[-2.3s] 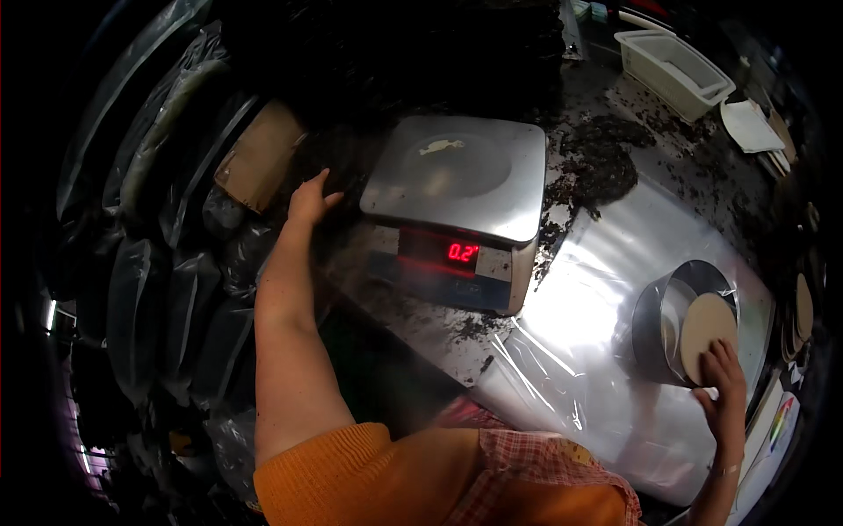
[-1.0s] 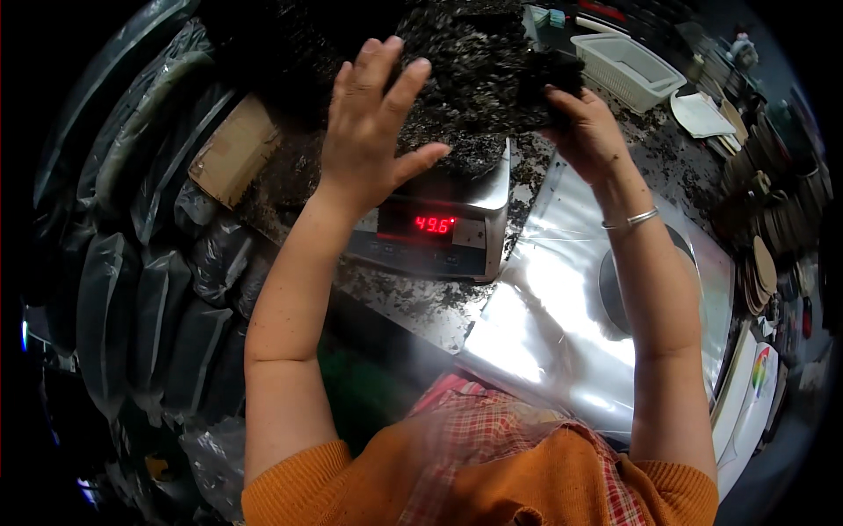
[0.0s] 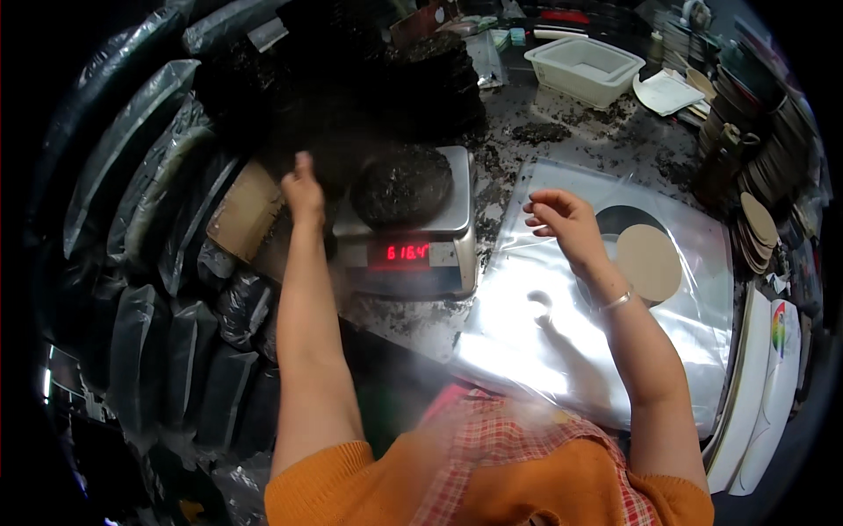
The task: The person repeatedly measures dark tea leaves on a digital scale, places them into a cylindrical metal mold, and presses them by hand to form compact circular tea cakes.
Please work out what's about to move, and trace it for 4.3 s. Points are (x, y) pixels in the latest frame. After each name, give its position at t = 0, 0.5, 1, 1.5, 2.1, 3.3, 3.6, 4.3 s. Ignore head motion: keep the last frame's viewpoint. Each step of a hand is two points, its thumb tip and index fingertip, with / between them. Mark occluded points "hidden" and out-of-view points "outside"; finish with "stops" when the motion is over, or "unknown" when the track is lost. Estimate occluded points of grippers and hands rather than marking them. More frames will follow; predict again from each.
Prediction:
dark round cake of leaves: (403, 187) (403, 187) (403, 187) (403, 187) (624, 253) (619, 269) (624, 266) (638, 263)
dark round cake of leaves: (320, 151) (657, 170) (617, 247) (618, 273) hidden hidden hidden hidden
clear plastic wrapping sheet: (599, 289) (599, 289) (599, 289) (599, 289) (599, 289) (609, 306) (611, 294) (607, 267)
left hand: (305, 153)/(315, 165) (617, 245)/(620, 211) (610, 286)/(618, 230) (591, 245)/(583, 170) (591, 225)/(575, 191) (626, 312)/(650, 262) (622, 307)/(640, 274) (631, 298)/(642, 237)
right hand: (536, 206)/(531, 197) (668, 261)/(680, 228) (622, 288)/(623, 245) (615, 310)/(619, 279) (705, 235)/(681, 222) (622, 332)/(664, 279) (631, 307)/(657, 274) (628, 303)/(636, 303)

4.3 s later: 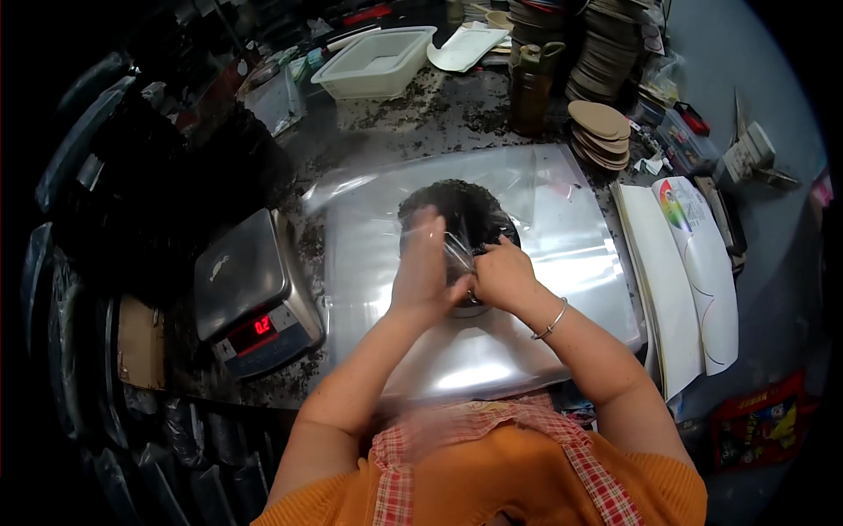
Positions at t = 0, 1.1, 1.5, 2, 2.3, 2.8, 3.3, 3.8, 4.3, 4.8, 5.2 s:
cylindrical metal ring mold: (468, 263) (468, 263) (468, 263) (468, 263) (468, 263) (468, 263) (468, 263) (453, 251) (352, 338) (377, 317) (533, 426)
dark round cake of leaves: (458, 237) (459, 248) (451, 247) (461, 254) (459, 252) (455, 252) (451, 253) (449, 250) (449, 257) hidden hidden
clear plastic wrapping sheet: (454, 243) (461, 256) (446, 255) (438, 272) (434, 270) (450, 264) (459, 259) (457, 250) (457, 254) hidden hidden
clear plastic wrapping sheet: hidden hidden hidden (483, 275) (483, 275) (483, 275) (483, 275) (483, 275) (483, 275) (483, 275) (471, 254)
round colorful label sticker: (681, 206) (681, 206) (681, 206) (685, 210) (683, 209) (769, 204) (457, 250) (443, 252) (448, 245) hidden hidden
left hand: (464, 275)/(439, 215) (438, 242)/(448, 232) (447, 267)/(456, 234) (459, 278)/(458, 242) (468, 288)/(457, 241) (464, 271)/(463, 239) (472, 267)/(466, 237) (403, 219)/(405, 203) (305, 300)/(321, 272) (503, 387)/(513, 374) (482, 275)/(479, 273)
right hand: (472, 277)/(484, 271) (446, 276)/(456, 232) (452, 278)/(464, 251) (668, 226)/(672, 219) (670, 217)/(673, 220) (773, 237)/(771, 231) (481, 281)/(472, 263) (420, 282)/(410, 243) (503, 235)/(511, 219) (438, 347)/(424, 330) (610, 398)/(598, 359)

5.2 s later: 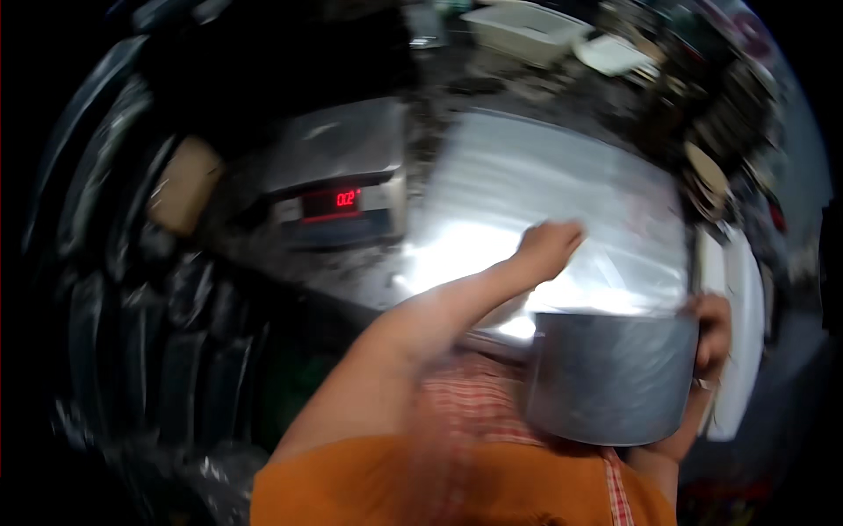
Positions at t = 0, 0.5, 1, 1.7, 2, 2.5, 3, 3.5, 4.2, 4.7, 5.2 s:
cylindrical metal ring mold: (611, 376) (577, 236) stops
round cardboard disc: hidden hidden hidden hidden hidden (716, 180) (703, 155) (582, 220) hidden hidden hidden
clear plastic wrapping sheet: (553, 230) (540, 250) stops
dark round cake of leaves: hidden hidden (236, 181) (210, 164) (331, 116) (346, 136) (346, 136) (346, 136) (346, 136) (346, 136) (567, 204)
dark round cake of leaves: hidden hidden hidden hidden hidden hidden hidden (270, 107) (574, 221) (578, 226) hidden
left hand: (578, 241)/(575, 239) (250, 190)/(241, 172) (261, 207)/(248, 184) (203, 191)/(183, 186) (282, 145)/(275, 162) (225, 234)/(201, 235) (319, 130)/(293, 97) (249, 104)/(249, 106) (546, 259)/(571, 207) (461, 154)/(450, 86) (537, 176)/(520, 139)
right hand: (685, 366)/(678, 333) (653, 390)/(656, 361) (723, 370)/(729, 361) (717, 323)/(717, 314) (716, 263)/(716, 254) (707, 187)/(712, 183) (716, 165)/(718, 161) (604, 266)/(600, 249) (578, 235)/(581, 214) (574, 255)/(570, 226) (660, 178)/(636, 172)

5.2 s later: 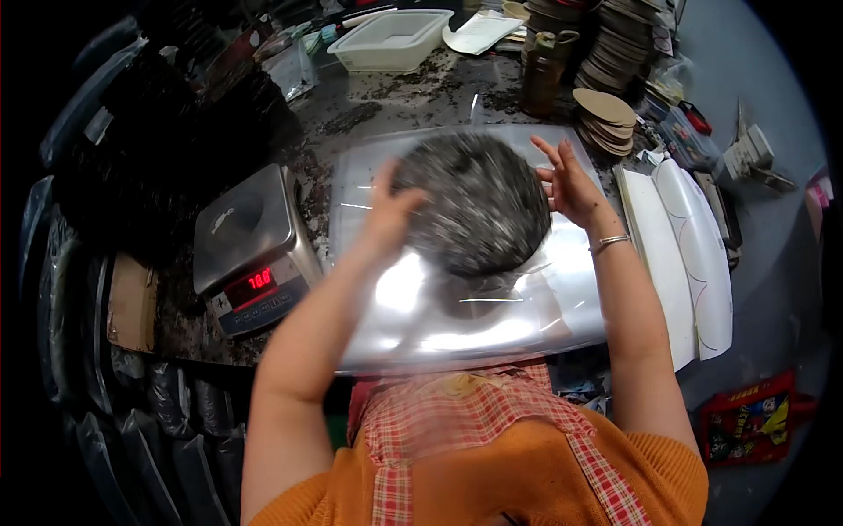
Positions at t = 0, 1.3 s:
clear plastic wrapping sheet: (468, 256) (487, 249)
dark round cake of leaves: (470, 204) (476, 222)
left hand: (422, 193)/(400, 161) (511, 250)/(509, 208)
right hand: (553, 144)/(530, 146) (507, 262)/(539, 202)

